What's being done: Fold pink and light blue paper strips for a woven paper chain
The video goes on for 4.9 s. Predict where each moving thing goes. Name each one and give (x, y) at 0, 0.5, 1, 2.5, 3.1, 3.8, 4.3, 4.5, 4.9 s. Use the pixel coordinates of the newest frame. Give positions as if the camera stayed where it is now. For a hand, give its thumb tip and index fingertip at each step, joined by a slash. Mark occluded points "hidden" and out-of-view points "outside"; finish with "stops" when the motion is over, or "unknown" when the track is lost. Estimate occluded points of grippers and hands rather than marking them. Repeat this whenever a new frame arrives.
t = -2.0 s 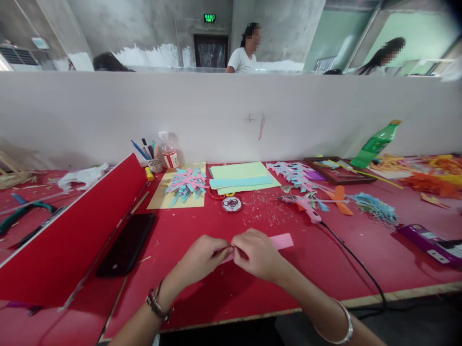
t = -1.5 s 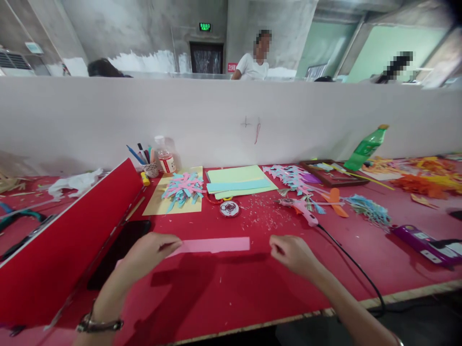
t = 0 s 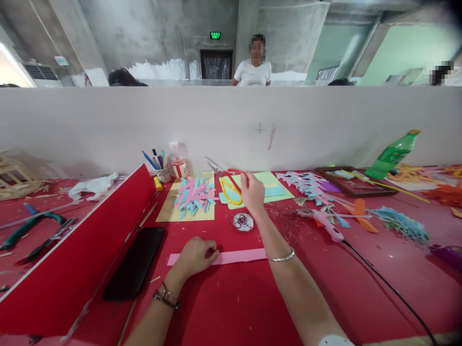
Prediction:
pink paper strip: (220, 258) (223, 258) (224, 258) (240, 268) (241, 256) (244, 261) (247, 265) (246, 259) (244, 251)
red and yellow handled scissors: (227, 177) (250, 181) (248, 191) stops
left hand: (216, 252)/(211, 256) (217, 253)/(212, 255) (220, 253)/(215, 257) (237, 264)/(237, 263) (217, 249)/(215, 255) (238, 260)/(235, 264) (242, 260)/(238, 272) (236, 255)/(233, 265) (224, 248)/(220, 257)
right hand: (243, 175)/(242, 179) (252, 181)/(255, 183) (239, 203)/(238, 203) (247, 266)/(252, 270) (262, 253)/(267, 261) (259, 257)/(257, 262) (257, 263)/(255, 266) (263, 255)/(263, 259) (278, 245)/(280, 249)

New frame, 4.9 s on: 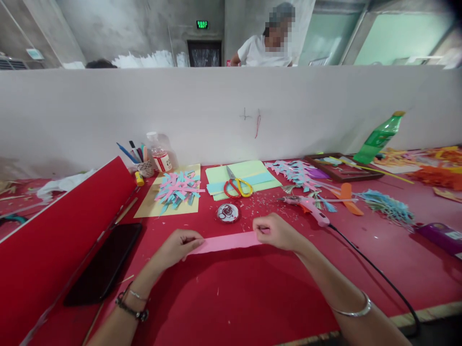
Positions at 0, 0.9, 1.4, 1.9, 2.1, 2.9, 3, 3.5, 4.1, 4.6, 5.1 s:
pink paper strip: (225, 242) (224, 254) (225, 245) (232, 239) (235, 241) (229, 243) (228, 243) (225, 244) (225, 244) (228, 240) (230, 239)
round white patterned tin: (227, 212) (227, 212) (227, 212) (227, 212) (227, 212) (227, 212) (225, 214) (211, 193) stops
left hand: (203, 240)/(200, 251) (217, 252)/(220, 251) (197, 243)/(196, 248) (208, 249)/(212, 236) (214, 256)/(219, 237) (208, 252)/(214, 242) (208, 253)/(214, 242) (208, 251)/(214, 241) (205, 245)/(213, 233) (202, 244)/(211, 240) (195, 234)/(198, 222)
right hand: (261, 234)/(263, 238) (228, 254)/(233, 259) (241, 236)/(253, 246) (249, 230)/(248, 233) (249, 212)/(237, 210) (225, 219)/(219, 203) (227, 228)/(219, 202) (211, 204)/(210, 183) (230, 246)/(227, 246) (237, 241)/(235, 243) (249, 238)/(242, 239)

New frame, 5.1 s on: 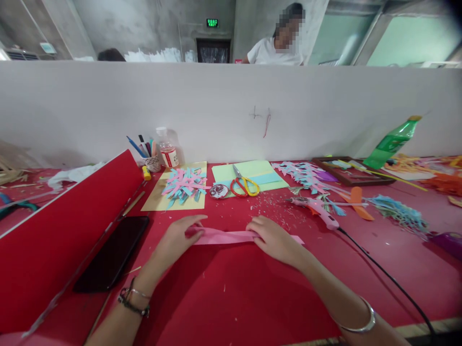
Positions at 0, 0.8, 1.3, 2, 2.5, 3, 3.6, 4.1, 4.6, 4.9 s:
pink paper strip: (237, 236) (238, 242) (229, 255) (221, 234) (216, 238) (210, 248) (221, 234) (229, 250) (259, 208) (237, 244)
left hand: (202, 229)/(205, 217) (217, 240)/(219, 230) (225, 251)/(222, 258) (196, 233)/(189, 242) (203, 238)/(201, 244) (207, 243)/(209, 247) (205, 233)/(208, 232) (217, 244)/(214, 252) (175, 217)/(175, 219) (225, 243)/(227, 231)
right hand: (256, 236)/(248, 237) (235, 248)/(234, 241) (231, 253)/(232, 253) (267, 228)/(269, 233) (261, 221)/(254, 213) (242, 232)/(238, 216) (241, 237)/(243, 243) (234, 245)/(243, 255) (273, 214)/(284, 224) (248, 241)/(246, 246)

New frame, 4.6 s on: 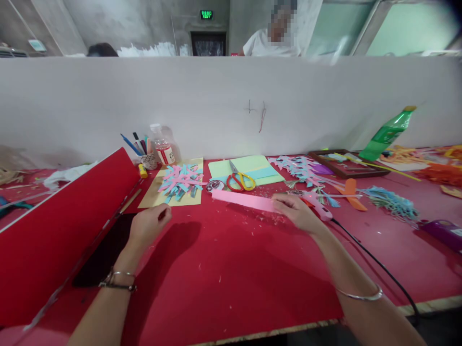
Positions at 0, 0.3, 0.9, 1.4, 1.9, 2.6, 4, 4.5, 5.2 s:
pink paper strip: (253, 202) (232, 236) (227, 232) (227, 222) (219, 234) (221, 232) (225, 261) (244, 265) (238, 271)
left hand: (171, 213)/(171, 215) (219, 236)/(222, 225) (217, 232)/(217, 238) (200, 223)/(199, 228) (211, 233)/(213, 234) (202, 229)/(202, 234) (229, 235)/(230, 236) (249, 233)/(250, 237) (228, 213)/(233, 223)
right hand: (266, 207)/(277, 216) (242, 233)/(240, 239) (248, 229)/(250, 235) (270, 206)/(272, 212) (236, 230)/(235, 232) (242, 226)/(245, 234) (228, 233)/(235, 229) (241, 214)/(244, 220) (233, 220)/(237, 231)

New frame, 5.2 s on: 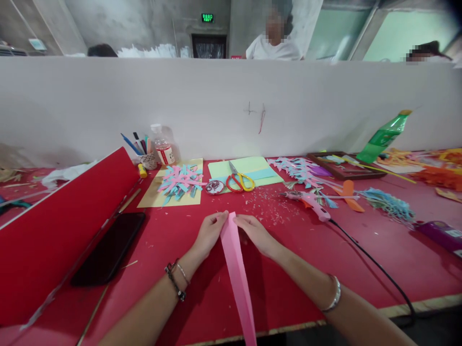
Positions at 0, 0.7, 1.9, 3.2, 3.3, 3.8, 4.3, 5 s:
pink paper strip: (238, 271) (238, 279) (237, 273) (228, 262) (229, 262) (225, 252) (233, 251) (229, 237)
left hand: (228, 212)/(232, 223) (229, 215)/(232, 227) (228, 216)/(233, 224) (228, 216)/(236, 228) (233, 219)/(240, 233) (229, 217)/(232, 233) (237, 222)/(232, 240) (234, 220)/(235, 235)
right hand: (233, 220)/(237, 231) (234, 219)/(241, 232) (237, 216)/(242, 231) (240, 214)/(245, 229) (242, 212)/(247, 226) (237, 218)/(243, 231) (238, 214)/(245, 228) (240, 212)/(245, 228)

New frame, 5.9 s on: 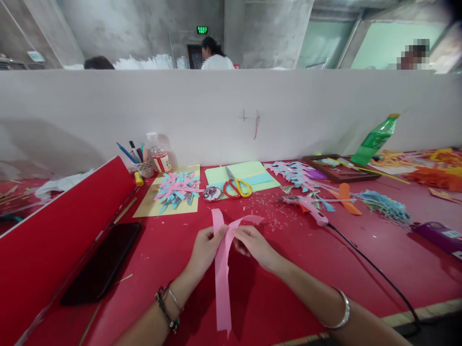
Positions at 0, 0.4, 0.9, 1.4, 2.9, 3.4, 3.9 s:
pink paper strip: (223, 248) (221, 246) (228, 245) (228, 241) (226, 243) (230, 232) (223, 216)
left hand: (228, 226)/(228, 242) (224, 224)/(226, 235) (230, 230)/(230, 250) (227, 226)/(231, 242) (222, 225)/(225, 243) (227, 229)/(230, 249) (231, 230)/(234, 250)
right hand: (232, 231)/(238, 247) (235, 227)/(240, 243) (230, 232)/(235, 244) (236, 226)/(239, 238) (232, 227)/(239, 246) (229, 232)/(233, 246) (234, 225)/(239, 240)

